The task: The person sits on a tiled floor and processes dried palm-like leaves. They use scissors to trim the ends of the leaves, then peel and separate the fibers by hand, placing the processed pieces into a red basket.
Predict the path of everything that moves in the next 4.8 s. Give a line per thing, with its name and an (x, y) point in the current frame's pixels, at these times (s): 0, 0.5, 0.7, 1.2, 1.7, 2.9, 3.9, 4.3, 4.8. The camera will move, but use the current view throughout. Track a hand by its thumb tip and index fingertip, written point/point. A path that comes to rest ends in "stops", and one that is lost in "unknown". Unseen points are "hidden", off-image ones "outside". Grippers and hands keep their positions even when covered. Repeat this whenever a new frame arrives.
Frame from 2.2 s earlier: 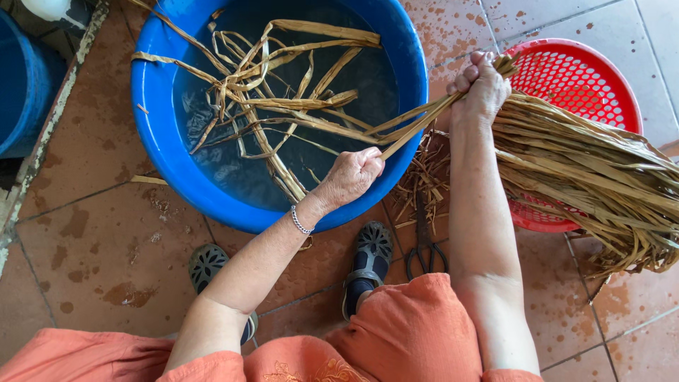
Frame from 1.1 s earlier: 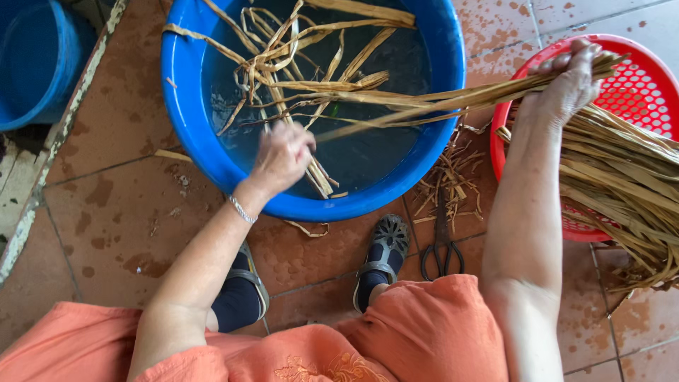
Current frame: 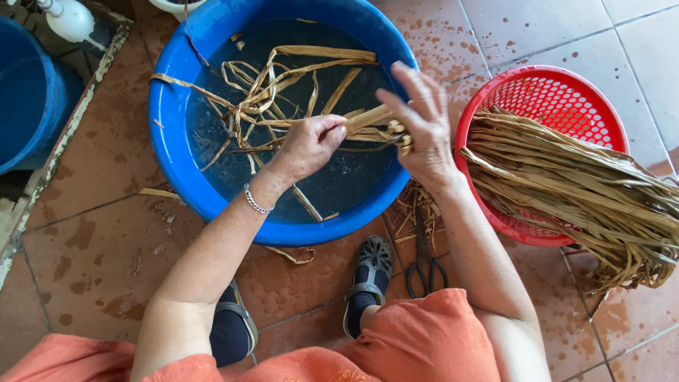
bundle of dried leaves: (387, 127) (372, 153) (379, 142) (369, 157) (371, 162) (381, 144) (373, 152) (367, 154) (367, 159)
long dried leaf strip: (361, 120) (345, 131) (357, 143) (347, 135) (351, 147) (357, 137) (355, 148) (343, 153) (348, 151)
left hand: (345, 130)/(347, 123) (316, 123)/(321, 107) (335, 151)/(330, 156) (317, 133)/(317, 124) (325, 145)/(326, 150) (344, 142)/(347, 130) (322, 158)/(322, 152) (320, 150)/(317, 150) (321, 150)/(319, 144)
right hand: (400, 126)/(387, 96) (378, 161)/(366, 135) (380, 146)/(373, 129) (364, 160)/(357, 148) (364, 163)/(358, 148) (357, 150)/(359, 131) (381, 153)/(364, 127) (360, 156)/(356, 147) (358, 161)/(353, 151)

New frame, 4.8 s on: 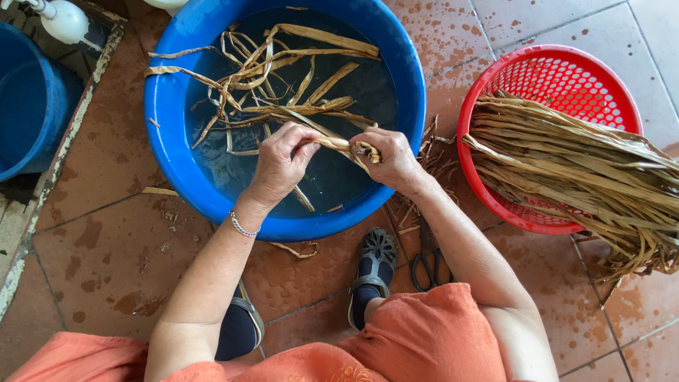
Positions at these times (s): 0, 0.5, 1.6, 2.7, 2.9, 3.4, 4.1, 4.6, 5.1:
bundle of dried leaves: (366, 151) (373, 152) (400, 143) (403, 114) (421, 115) (434, 113) (460, 109) (471, 105) (440, 103)
long dried leaf strip: (332, 143) (347, 150) (341, 125) (394, 129) (405, 133) (408, 147) (435, 157) (432, 154) (365, 133)
left hand: (319, 143)/(316, 137) (341, 160)/(343, 144) (328, 141)/(332, 138) (393, 121)/(394, 137) (393, 141)/(395, 156) (382, 170)/(383, 185) (357, 210)/(352, 218) (324, 216)/(321, 217) (295, 194)/(309, 182)
right hand: (358, 153)/(352, 142) (359, 153)/(356, 141) (390, 101)/(380, 110) (416, 78)/(406, 87) (447, 69)/(434, 77) (488, 54)/(475, 62) (549, 68)/(544, 68) (585, 56)/(572, 57) (510, 50)/(488, 55)

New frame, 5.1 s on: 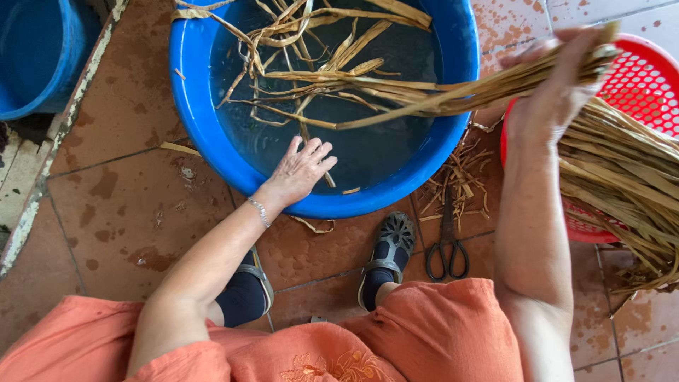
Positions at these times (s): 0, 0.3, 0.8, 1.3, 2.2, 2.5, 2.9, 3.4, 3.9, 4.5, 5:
bundle of dried leaves: (493, 88) (460, 116) (432, 120) (453, 111) (484, 110) (486, 109) (419, 144) (418, 165) (402, 161) (410, 151) (425, 154)
long dried leaf strip: (403, 111) (397, 151) hidden hidden hidden hidden hidden hidden hidden hidden hidden
thin dried leaf strip: (306, 133) (301, 131) (385, 171) (443, 131) (429, 154) (412, 147) (353, 183) hidden hidden hidden hidden
wide dried leaf strip: hidden hidden (365, 66) (365, 66) (365, 66) (365, 66) (365, 66) (365, 66) (353, 106) (356, 142) (425, 115)
left hand: (318, 167)/(334, 157) (354, 151)/(360, 138) (417, 107)/(420, 123) (418, 139)/(420, 140) (351, 180)/(346, 184) (317, 171)/(312, 173) (317, 130)/(318, 130) (325, 172)/(330, 163) (349, 111)/(344, 101) (416, 124)/(418, 126) (361, 117)/(367, 110)
right hand: (591, 35)/(561, 38) (453, 83)/(462, 69) (432, 87)/(415, 90) (509, 63)/(494, 69) (585, 76)/(576, 77) (598, 78)/(590, 80) (430, 97)/(423, 107) (431, 110)/(428, 114) (410, 109)/(402, 120) (423, 106)/(417, 99) (426, 107)/(424, 94)

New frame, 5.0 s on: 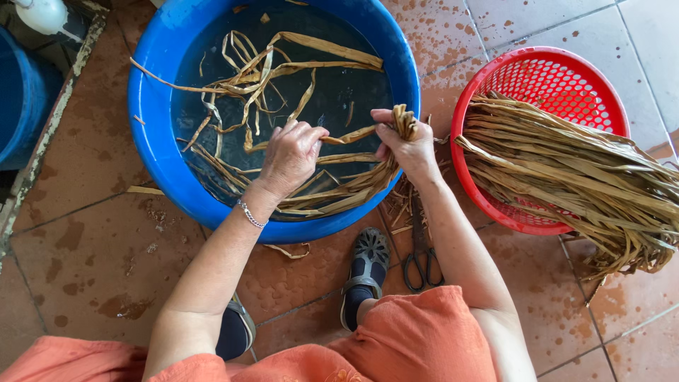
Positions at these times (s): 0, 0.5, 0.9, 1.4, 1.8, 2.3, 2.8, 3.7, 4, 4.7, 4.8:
bundle of dried leaves: (384, 170) (378, 172) (375, 172) (365, 176) (363, 178) (361, 176) (359, 177) (371, 169) (367, 163) (395, 133) (396, 130)
wide dried leaf strip: (345, 138) (338, 136) (336, 133) (341, 151) (331, 149) (346, 159) (351, 158) (358, 143) (371, 138) (390, 145) (392, 144)
left hand: (319, 142)/(324, 135) (314, 131)/(317, 127) (318, 137)/(317, 130) (321, 151)/(321, 161) (321, 149)/(317, 138) (336, 166)/(338, 166) (346, 162)/(345, 147) (342, 153)/(348, 153) (369, 133)/(369, 147) (370, 161)/(374, 175) (371, 161)/(375, 175)
right hand: (379, 127)/(375, 115) (366, 139)/(365, 144) (360, 143)/(356, 134) (354, 147)/(358, 147) (350, 157)/(349, 147) (355, 149)/(357, 148) (351, 153)/(355, 149) (371, 122)/(363, 119) (371, 114)/(355, 120) (433, 80)/(425, 86) (438, 73)/(429, 81)

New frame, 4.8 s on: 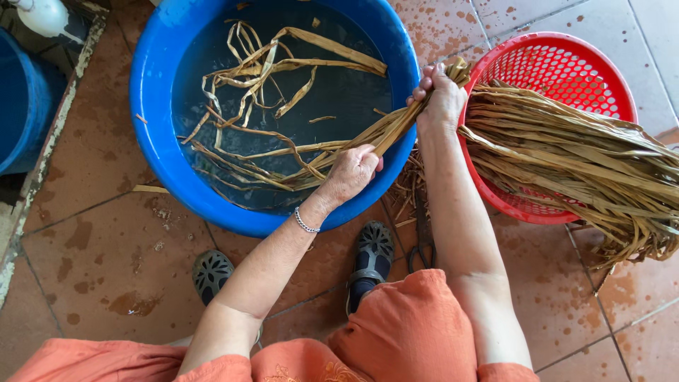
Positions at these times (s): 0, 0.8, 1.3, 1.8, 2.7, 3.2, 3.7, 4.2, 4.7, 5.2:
bundle of dried leaves: (398, 122) (425, 106) (453, 94) (468, 96) (383, 165) (381, 172) (389, 153) (416, 132) (423, 123) (428, 114)
wide dried leaf strip: (393, 135) (400, 141) (404, 141) (418, 151) (327, 193) hidden hidden hidden hidden hidden
dried leaf strip: (297, 95) (297, 95) (297, 95) (297, 95) (297, 95) (295, 107) (316, 138) (410, 134) (393, 145) (381, 155)
left hand: (373, 153)/(377, 168) (356, 179)/(347, 189) (310, 194)/(304, 199) (297, 208)/(293, 210) (263, 131)/(265, 133) (328, 104)/(326, 109) (390, 125)/(390, 136) (404, 146)/(398, 149) (365, 168)/(361, 174) (328, 194)/(322, 197)
right hand: (439, 63)/(429, 72) (502, 50)/(489, 54) (565, 34)/(557, 33) (592, 56)/(584, 53) (406, 110)/(396, 122) (381, 127)/(373, 128) (402, 109)/(394, 107) (460, 84)/(450, 88) (471, 77)/(461, 79) (501, 65)/(493, 61)

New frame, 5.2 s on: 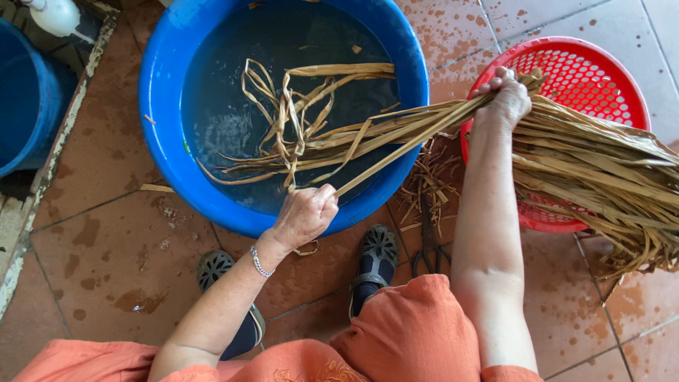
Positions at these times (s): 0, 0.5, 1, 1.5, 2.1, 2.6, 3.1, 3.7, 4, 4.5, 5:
bundle of dried leaves: (435, 117) (453, 110) (378, 152) (374, 166) (366, 161) (381, 153) (407, 138) (431, 142) (440, 137) (472, 124) (426, 164)
dried leaf strip: (387, 159) (358, 157) hidden hidden hidden hidden hidden hidden hidden hidden hidden
dried leaf strip: hidden hidden (317, 95) (292, 104) (334, 115) (354, 133) (398, 146) (383, 172) (370, 169) (355, 165) hidden
left hand: (333, 196)/(327, 200) (286, 197)/(284, 197) (324, 176)/(324, 159) (285, 115)/(285, 111) (343, 130)/(343, 144) (354, 140)/(348, 134) (394, 141)/(388, 146) (350, 194)/(343, 199) (321, 195)/(319, 196) (285, 191)/(285, 190) (330, 120)/(329, 109)
right hand: (511, 68)/(503, 65) (556, 51)/(546, 51) (376, 118)/(377, 116) (360, 137)/(355, 144) (351, 158)/(349, 138) (367, 140)/(369, 139) (413, 110)/(407, 113) (521, 89)/(508, 98) (526, 85)/(513, 92) (587, 70)/(580, 81) (475, 102)/(462, 116)

